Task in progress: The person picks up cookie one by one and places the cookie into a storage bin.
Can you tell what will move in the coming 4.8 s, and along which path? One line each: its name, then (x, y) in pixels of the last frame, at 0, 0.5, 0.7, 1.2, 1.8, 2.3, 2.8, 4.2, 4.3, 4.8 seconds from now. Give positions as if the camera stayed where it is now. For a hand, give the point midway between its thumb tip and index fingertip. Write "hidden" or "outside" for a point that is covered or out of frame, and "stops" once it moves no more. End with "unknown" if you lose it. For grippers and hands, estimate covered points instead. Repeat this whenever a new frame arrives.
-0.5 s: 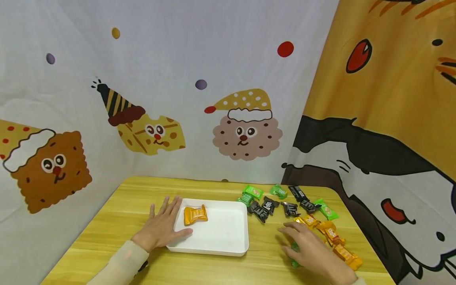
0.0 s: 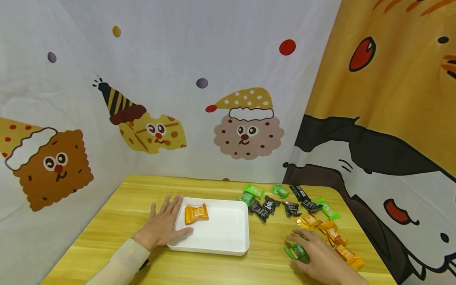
green wrapped cookie: (297, 252) (298, 253) (298, 254) (295, 256) (292, 255) (289, 252) (287, 250) (259, 227) (255, 225) (242, 218)
right hand: (289, 255) (291, 259) (291, 259) (291, 259) (289, 258) (287, 257) (285, 256) (258, 228) (256, 226) (243, 220)

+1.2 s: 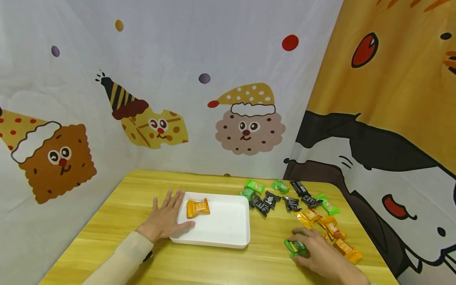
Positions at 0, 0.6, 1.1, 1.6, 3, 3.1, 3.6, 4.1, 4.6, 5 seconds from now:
green wrapped cookie: (296, 247) (293, 246) (290, 244) (288, 242) (261, 220) (257, 219) (244, 212) (231, 208) (220, 208) (215, 208)
right hand: (291, 252) (289, 252) (287, 251) (285, 250) (259, 222) (257, 220) (244, 214) (231, 210) (218, 208) (213, 207)

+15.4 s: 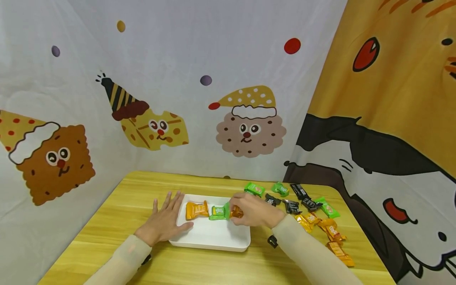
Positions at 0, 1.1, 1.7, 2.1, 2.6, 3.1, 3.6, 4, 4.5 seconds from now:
orange wrapped cookie: (341, 254) (341, 254) (341, 254) (341, 254) (341, 254) (341, 254) (335, 250) stops
right hand: (232, 218) (245, 218) (264, 229) (279, 233) (300, 239) (317, 247) (325, 253) stops

